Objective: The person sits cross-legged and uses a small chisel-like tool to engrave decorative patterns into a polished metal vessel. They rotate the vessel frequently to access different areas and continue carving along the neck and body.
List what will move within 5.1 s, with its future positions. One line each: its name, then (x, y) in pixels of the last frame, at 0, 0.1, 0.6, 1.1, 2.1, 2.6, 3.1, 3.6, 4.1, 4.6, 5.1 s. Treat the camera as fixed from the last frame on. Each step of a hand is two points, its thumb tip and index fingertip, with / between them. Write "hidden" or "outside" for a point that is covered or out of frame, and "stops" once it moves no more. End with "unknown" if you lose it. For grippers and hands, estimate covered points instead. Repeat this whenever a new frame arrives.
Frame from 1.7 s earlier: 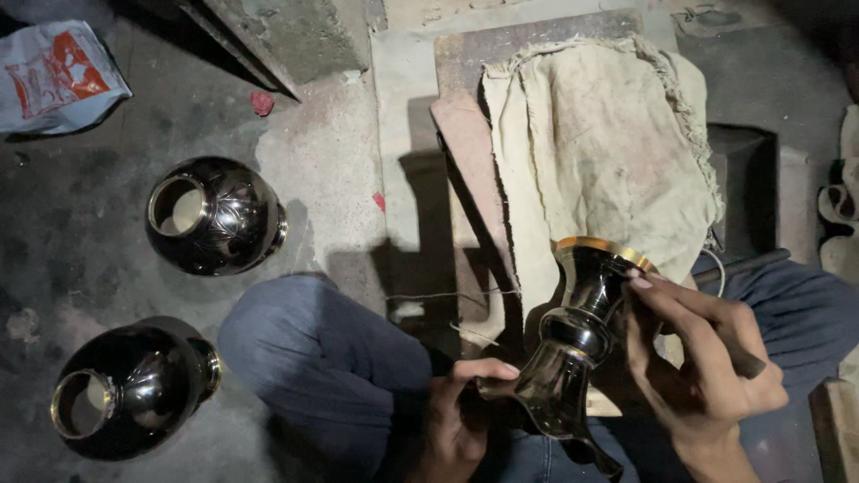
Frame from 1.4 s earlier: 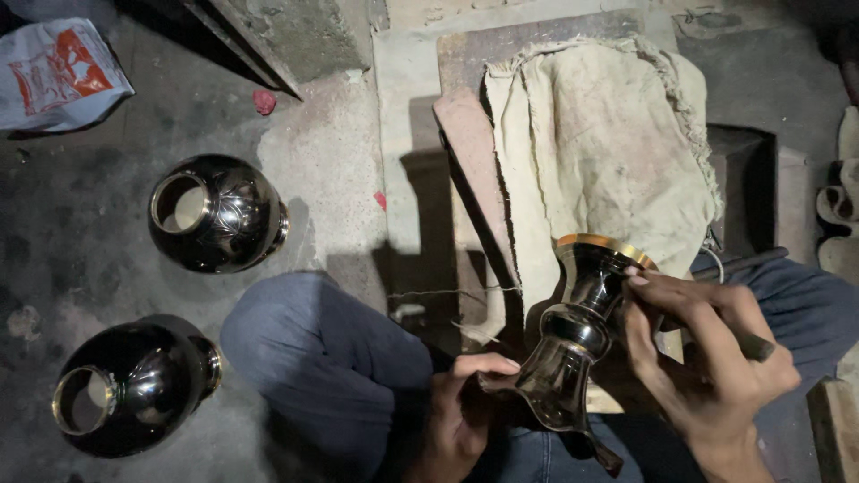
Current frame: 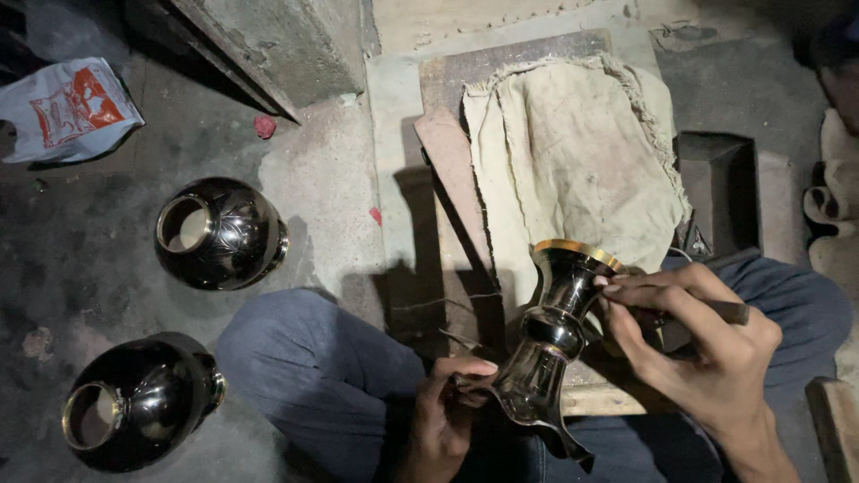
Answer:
flared black metal vase neck with gold rim: (552, 334) (551, 334) (542, 334) (539, 334) (538, 335) (522, 324) (511, 297) (529, 310) (557, 334) (570, 341) (565, 332)
small metal engraving chisel: (674, 299) (673, 300) (661, 298) (661, 298) (671, 302) (656, 297) (682, 245) (712, 289) (643, 314) (667, 321) (665, 316)
left hand: (478, 390)/(486, 366) (473, 389)/(482, 367) (459, 392)/(471, 365) (463, 386)/(469, 368) (464, 391)/(470, 362) (445, 369)/(444, 333) (456, 357)/(449, 324) (433, 385)/(451, 328) (479, 420)/(494, 372) (516, 412)/(518, 392) (504, 399)/(506, 383)
right hand: (615, 305)/(625, 292) (611, 301)/(622, 289) (605, 302)/(614, 289) (604, 301)/(616, 289) (616, 310)/(626, 298) (623, 295)/(624, 281) (669, 233)/(662, 217) (695, 289)/(727, 264) (621, 308)/(642, 300) (628, 296)/(642, 304) (620, 294)/(636, 300)

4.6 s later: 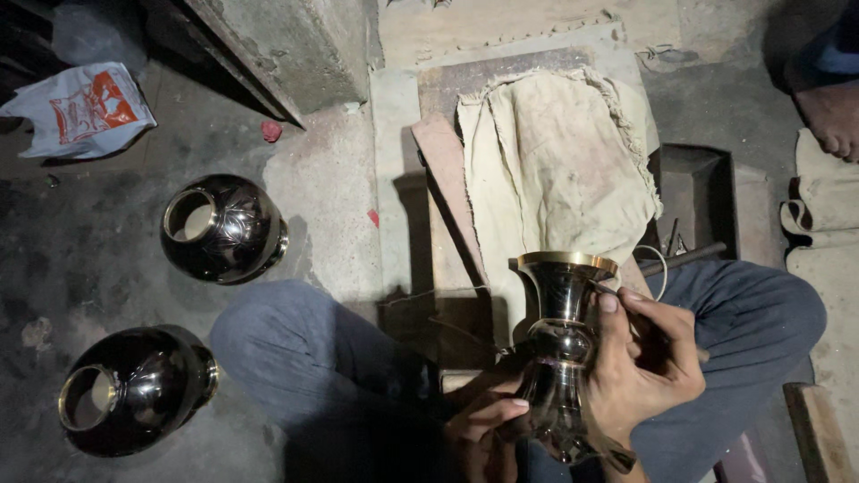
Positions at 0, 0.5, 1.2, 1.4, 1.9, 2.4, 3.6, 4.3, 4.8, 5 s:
flared black metal vase neck with gold rim: (560, 346) (555, 338) (524, 322) (532, 328) (557, 345) (563, 349) (561, 348) stops
small metal engraving chisel: (647, 319) (645, 314) (727, 304) (667, 315) (649, 323) (652, 322) (651, 329) (649, 330) (648, 331) (644, 340)
left hand: (505, 415)/(508, 397) (494, 403)/(496, 387) (495, 401)/(499, 381) (490, 405)/(496, 385) (501, 420)/(504, 403) (513, 428)/(520, 411) (512, 413)/(520, 395) (504, 409)/(515, 393) stops
right hand: (611, 295)/(624, 303) (603, 293)/(618, 298) (720, 299)/(746, 289) (642, 306)/(656, 301) (616, 304)/(633, 308) (618, 299)/(631, 306) (614, 305)/(625, 314) (612, 309)/(624, 315) (609, 313)/(624, 316) (601, 312)/(610, 320)

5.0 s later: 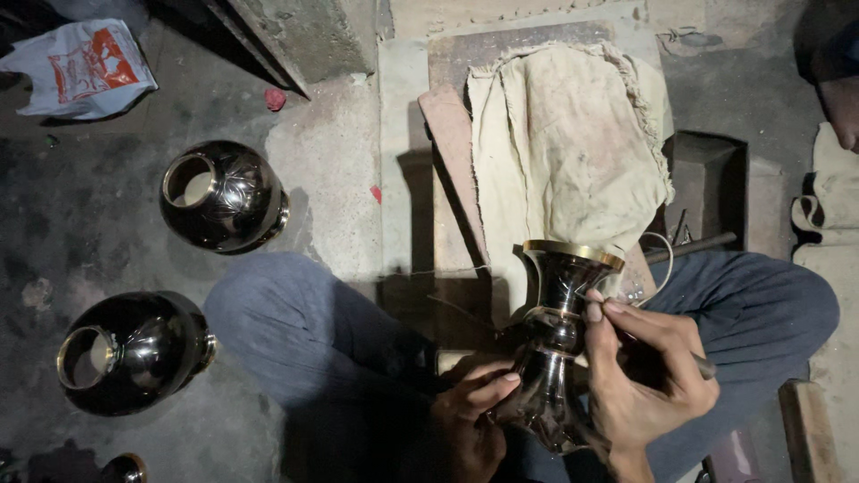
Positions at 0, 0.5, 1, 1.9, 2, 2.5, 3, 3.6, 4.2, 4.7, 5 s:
left hand: (500, 391)/(512, 374) (494, 395)/(511, 376) (495, 387)/(507, 377) (481, 400)/(507, 374) (485, 397)/(508, 376) (492, 392)/(516, 378) (497, 387)/(513, 377) (493, 383)/(517, 373) (492, 391)/(510, 374) stops
right hand: (603, 300)/(612, 308) (599, 307)/(612, 311) (597, 305)/(609, 313) (614, 303)/(632, 301) (616, 290)/(629, 294) (614, 292)/(625, 301) (605, 294)/(618, 303) (610, 291)/(621, 303) (602, 294)/(613, 301) stops

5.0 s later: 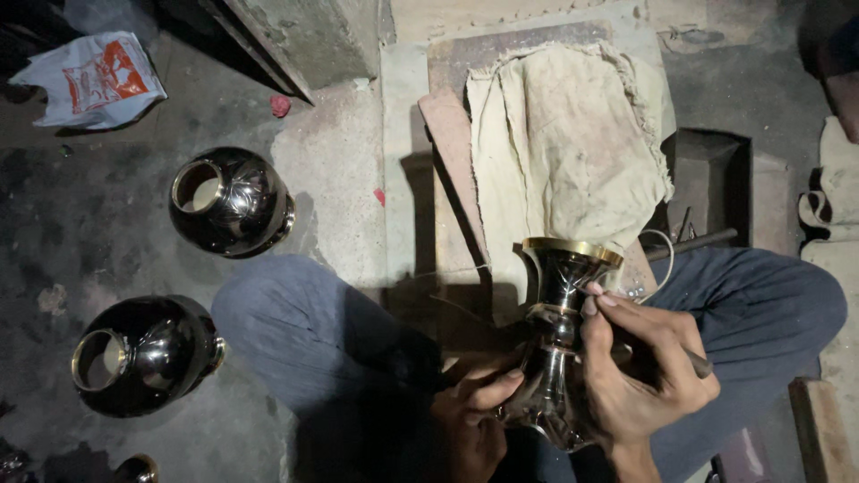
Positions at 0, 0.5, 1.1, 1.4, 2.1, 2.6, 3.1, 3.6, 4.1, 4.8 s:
flared black metal vase neck with gold rim: (556, 327) (555, 328) (554, 325) (543, 318) (572, 335) (582, 337) (580, 333) (574, 333) (569, 336) (562, 338)
small metal engraving chisel: (644, 329) (645, 329) (687, 321) (702, 305) (673, 309) (675, 308) (683, 294) stops
left hand: (495, 395)/(516, 376) (494, 386)/(517, 376) (490, 391)/(500, 369) (489, 394)/(497, 374) (513, 408)/(516, 384) (525, 420)/(529, 391) (525, 403)/(531, 386) (515, 408)/(520, 390) (510, 408)/(510, 386) (517, 407)/(516, 386)
right hand: (600, 305)/(612, 302) (602, 303)/(611, 301) (644, 299)/(659, 299) (661, 289)/(683, 280) (622, 279)/(645, 281) (621, 291)/(638, 278) (617, 290)/(634, 282) (628, 297)/(644, 282) (624, 304)/(637, 290) (621, 310)/(635, 291)

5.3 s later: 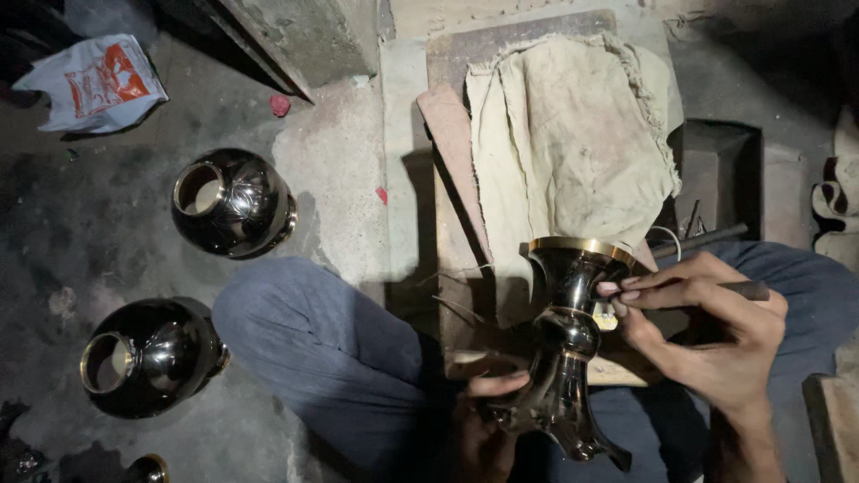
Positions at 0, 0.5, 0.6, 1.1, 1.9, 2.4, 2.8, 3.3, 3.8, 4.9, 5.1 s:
flared black metal vase neck with gold rim: (566, 334) (556, 335) (563, 337) (582, 336) (585, 334) (584, 331) (580, 332) (575, 334) (573, 334) (556, 320) (560, 316)
small metal engraving chisel: (686, 293) (705, 315) (676, 310) (684, 308) (687, 300) (691, 293) (695, 291) (692, 289) (690, 288) (670, 313) (654, 303)
left hand: (514, 401)/(515, 380) (511, 400)/(518, 382) (512, 400)/(521, 382) (521, 398)/(535, 385) (521, 382)/(545, 381) (520, 374)/(547, 382) (520, 373)/(548, 385) (517, 368)/(546, 383) (519, 364)/(547, 384) stops
right hand: (628, 310)/(645, 295) (660, 300)/(674, 299) (637, 303)/(652, 295) (626, 292)/(642, 275) (622, 287)/(644, 271) (622, 285)/(641, 283) (632, 296)/(649, 286) (630, 295)/(648, 285) (635, 297)/(649, 286) (648, 308)/(682, 308) (633, 300)/(648, 305)

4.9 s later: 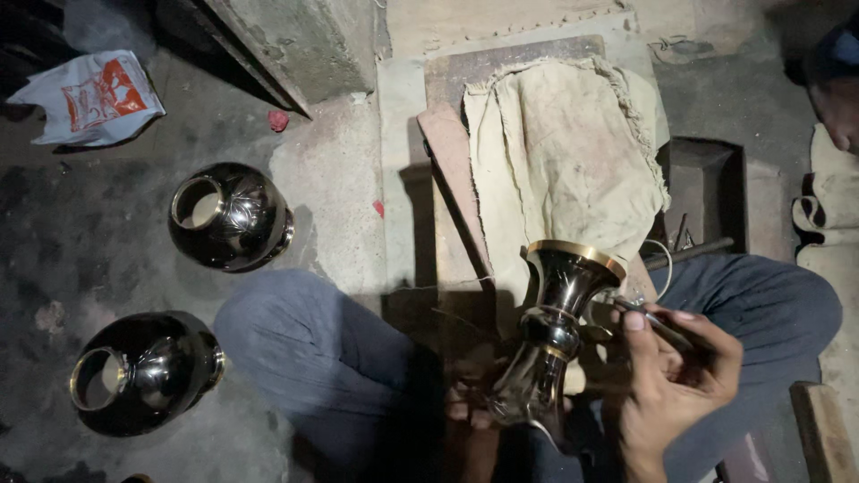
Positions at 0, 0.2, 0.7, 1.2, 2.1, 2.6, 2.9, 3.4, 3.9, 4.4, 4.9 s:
flared black metal vase neck with gold rim: (550, 331) (555, 328) (574, 337) (574, 339) (565, 342) stops
small metal engraving chisel: (662, 323) (646, 314) (655, 310) (658, 311) (656, 320) (656, 325) (652, 330) (651, 331) (653, 335) (652, 340) (648, 346)
left hand: (510, 369)/(537, 394) (513, 372)/(540, 397) (521, 370)/(546, 403) (531, 370)/(559, 398) (517, 407)/(523, 372) (519, 402)/(520, 374) (519, 411)/(520, 374) (518, 411)/(521, 372) (527, 412)/(515, 376) (513, 414)/(519, 374) (502, 411)/(518, 375)
right hand: (640, 319)/(673, 318) (626, 311)/(641, 316) (631, 293)/(640, 300) (634, 295)/(639, 300) (627, 301)/(637, 304) (621, 309)/(632, 309) (614, 313)/(629, 306) (615, 316)/(629, 310) (614, 316)/(624, 315) (608, 318)/(623, 317) (600, 327)/(614, 324)

